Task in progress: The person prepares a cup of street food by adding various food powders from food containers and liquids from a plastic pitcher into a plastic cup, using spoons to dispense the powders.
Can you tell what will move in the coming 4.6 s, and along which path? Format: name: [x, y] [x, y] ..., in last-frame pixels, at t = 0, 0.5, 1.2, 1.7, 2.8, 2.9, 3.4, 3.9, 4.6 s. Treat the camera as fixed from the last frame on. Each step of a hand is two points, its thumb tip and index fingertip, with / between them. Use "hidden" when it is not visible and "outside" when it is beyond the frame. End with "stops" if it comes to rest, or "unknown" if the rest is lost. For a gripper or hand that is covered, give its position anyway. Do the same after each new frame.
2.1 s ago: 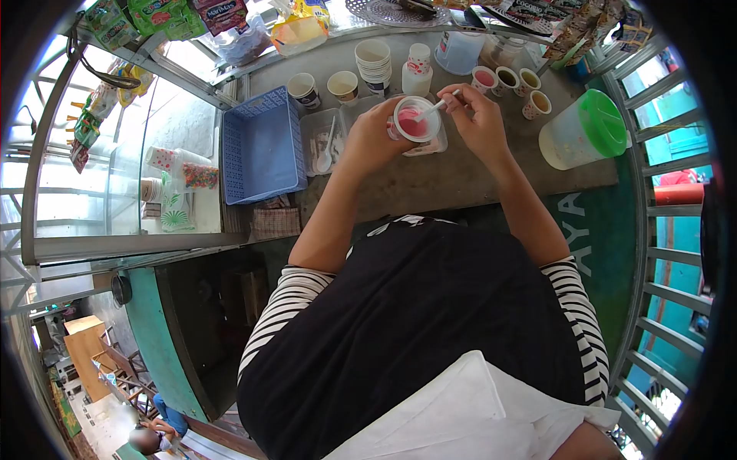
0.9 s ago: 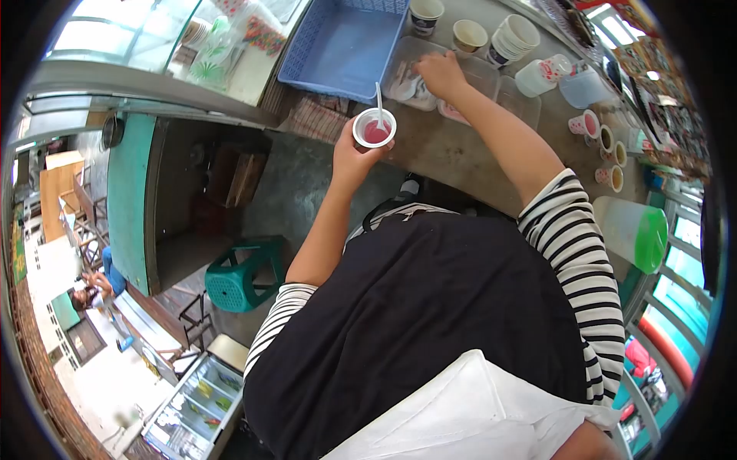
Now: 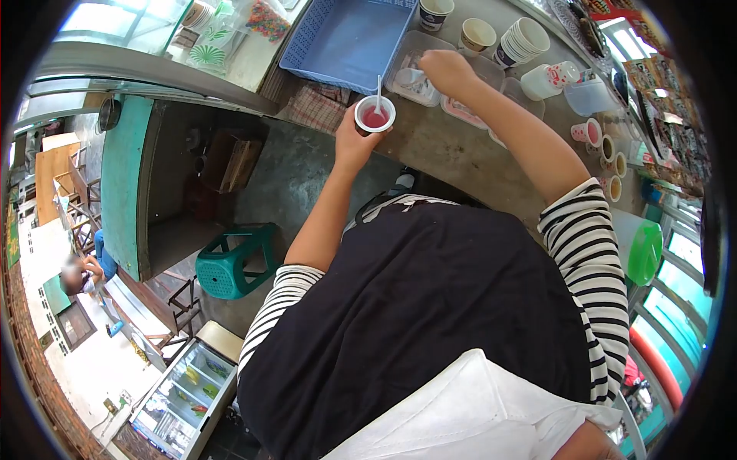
cup of pink liquid with white rim: [374, 115] [377, 111] [397, 105] [396, 105] [558, 136] [572, 151] [611, 216] [611, 229] [599, 240]
white plastic spoon: [379, 97] [381, 93] [401, 80] [400, 89] [586, 140] [605, 168] [623, 232] [631, 246] [615, 251]
white plastic spoon: [412, 76] [415, 81] [425, 93] [432, 82] [439, 68] stops
left hand: [392, 129]/[370, 104] [393, 125]/[370, 99] [415, 117]/[392, 93] [410, 121]/[395, 98] [556, 157]/[566, 112] [570, 172]/[581, 129] [604, 229]/[621, 198] [606, 247]/[619, 212] [592, 253]/[608, 224]
right hand: [432, 73]/[431, 71] [436, 84]/[430, 79] [450, 101]/[445, 95] [452, 95]/[446, 86] [599, 149]/[602, 136] [609, 180]/[612, 169] [634, 237]/[627, 231] [648, 267]/[640, 258] [618, 251]/[620, 249]

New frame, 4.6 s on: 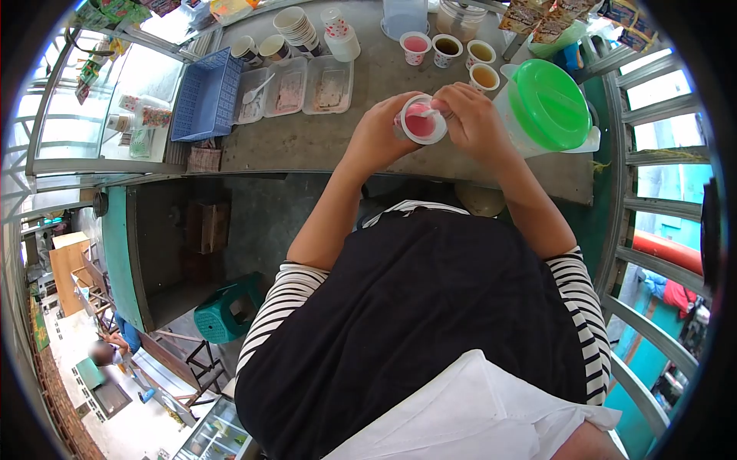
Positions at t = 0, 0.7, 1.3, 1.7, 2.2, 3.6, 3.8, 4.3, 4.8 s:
cup of pink liquid with white rim: [421, 121] [439, 120] [438, 109] [438, 109] [442, 110] [453, 109] [452, 109] [435, 101] [435, 100]
white plastic spoon: [431, 112] [449, 112] [451, 112] [452, 103] [458, 105] [481, 105] [476, 99] [459, 91] [456, 101]
left hand: [426, 141]/[420, 97] [447, 142]/[437, 96] [450, 133]/[435, 86] [449, 133]/[434, 85] [455, 138]/[441, 86] [460, 135]/[451, 88] [459, 135]/[450, 87] [443, 129]/[433, 79] [445, 126]/[431, 76]
right hand: [438, 110]/[437, 105] [460, 103]/[452, 99] [469, 113]/[458, 108] [472, 107]/[460, 95] [480, 108]/[470, 96] [491, 96]/[483, 83] [493, 94]/[484, 79] [481, 90]/[472, 80] [462, 99]/[456, 91]

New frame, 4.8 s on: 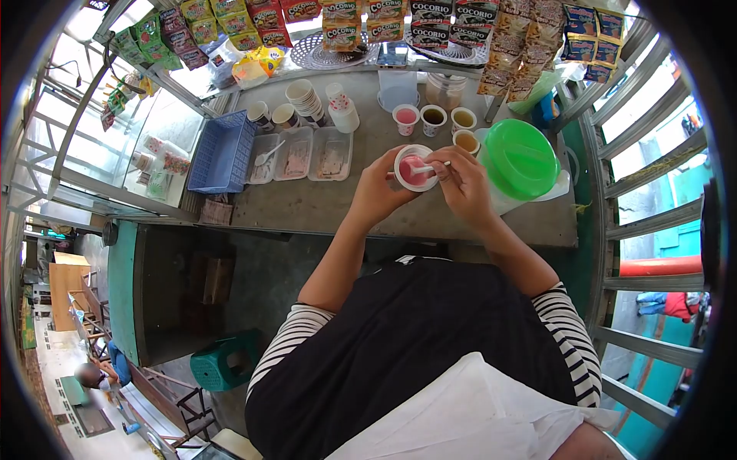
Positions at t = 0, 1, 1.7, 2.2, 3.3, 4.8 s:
cup of pink liquid with white rim: [416, 168] [426, 179] [426, 172] [427, 177] [364, 129] [357, 156]
white plastic spoon: [430, 168] [428, 172] [442, 169] [436, 171] [397, 122] [376, 148]
plastic pitcher with green lid: [517, 162] [517, 162] [517, 162] [517, 162] [517, 162] [475, 162]
left hand: [424, 189]/[412, 148] [433, 200]/[426, 158] [430, 194]/[421, 151] [430, 197]/[425, 156] [370, 150]/[362, 113] [359, 175]/[362, 144]
right hand: [434, 166]/[429, 160] [442, 170]/[426, 164] [453, 161]/[444, 162] [457, 171]/[442, 164] [441, 119]/[432, 118] [511, 146]/[505, 137]

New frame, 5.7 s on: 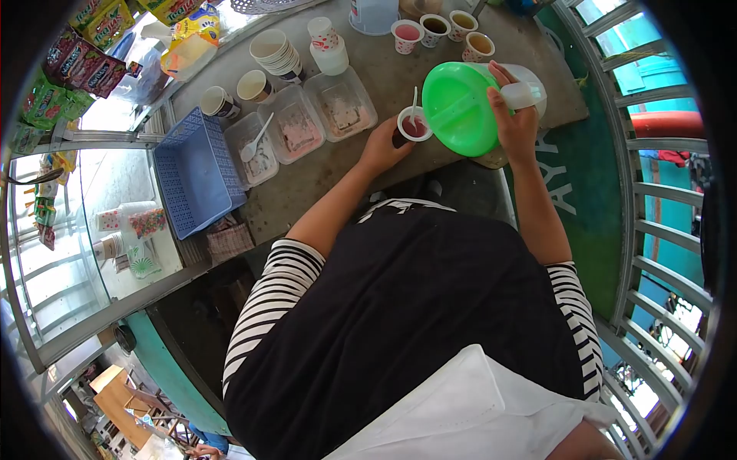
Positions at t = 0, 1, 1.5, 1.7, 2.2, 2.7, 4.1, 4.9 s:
cup of pink liquid with white rim: [413, 125] [415, 124] [415, 123] [415, 123] [416, 123] [415, 122] [438, 107] [438, 110]
white plastic spoon: [415, 106] [414, 104] [413, 102] [412, 102] [410, 103] [410, 102] [430, 88] [458, 102]
plastic pitcher with green lid: [479, 108] [480, 106] [485, 107] [484, 108] [485, 106] [493, 99] [545, 66] [545, 66]
left hand: [415, 144]/[409, 116] [413, 142]/[407, 114] [413, 143]/[407, 116] [413, 142]/[406, 115] [414, 142]/[407, 115] [418, 140]/[408, 113] [454, 116]/[433, 100] [455, 119]/[433, 101]
right hand: [490, 87]/[491, 67] [493, 85]/[493, 66] [493, 88]/[495, 69] [494, 89]/[496, 70] [504, 86]/[504, 71] [536, 75]/[526, 65] [512, 117]/[513, 114] [458, 98]/[452, 94]

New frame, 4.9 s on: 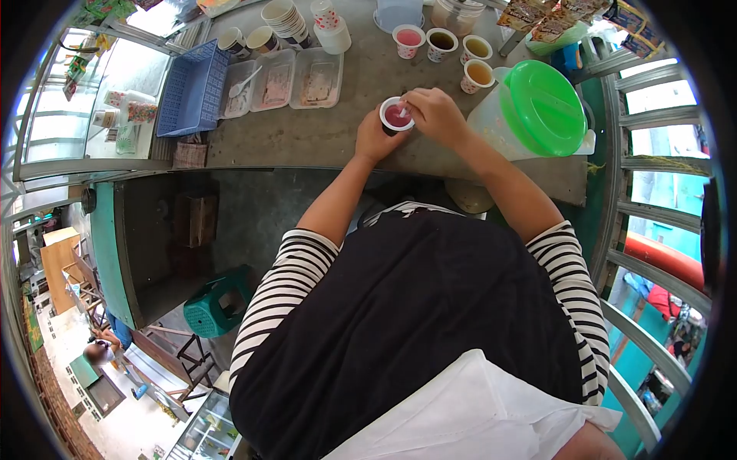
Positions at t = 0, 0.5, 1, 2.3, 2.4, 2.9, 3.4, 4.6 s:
cup of pink liquid with white rim: [396, 116] [397, 116] [395, 116] [398, 116] [398, 116] [398, 116] [392, 116] [373, 110]
white plastic spoon: [404, 110] [406, 113] [398, 111] [404, 103] [406, 106] [406, 110] [392, 105] [364, 98]
left hand: [409, 130]/[395, 106] [410, 130]/[396, 105] [409, 129]/[397, 107] [409, 130]/[397, 107] [409, 130]/[397, 108] [410, 130]/[400, 109] [402, 131]/[393, 110] [381, 125]/[369, 98]
right hand: [405, 106]/[403, 101] [412, 105]/[408, 99] [402, 100]/[398, 96] [406, 83]/[409, 86] [410, 89]/[412, 90] [407, 111]/[410, 110] [393, 97]/[389, 96] [371, 92]/[369, 91]

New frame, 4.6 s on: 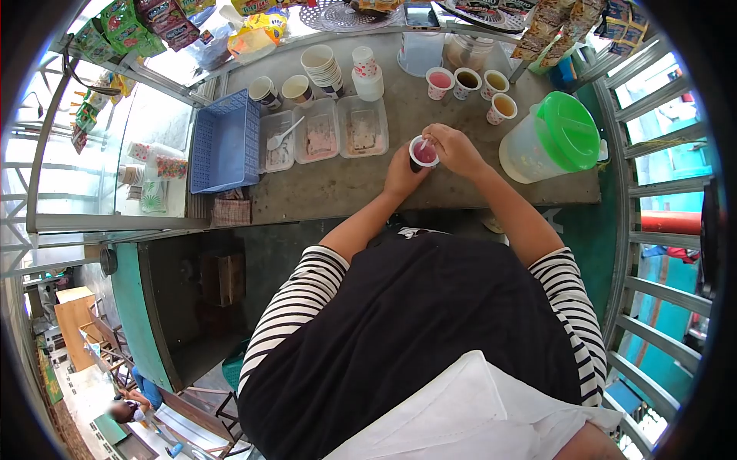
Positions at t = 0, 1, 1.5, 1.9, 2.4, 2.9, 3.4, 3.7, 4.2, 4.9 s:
right hand: [431, 138]/[428, 137] [439, 127]/[436, 131] [437, 123]/[434, 127] [439, 124]/[437, 127] [443, 121]/[441, 124] [441, 121]/[440, 125] [444, 124]/[443, 127] [444, 129]/[442, 131] [443, 127]/[442, 131] [436, 130]/[433, 129]

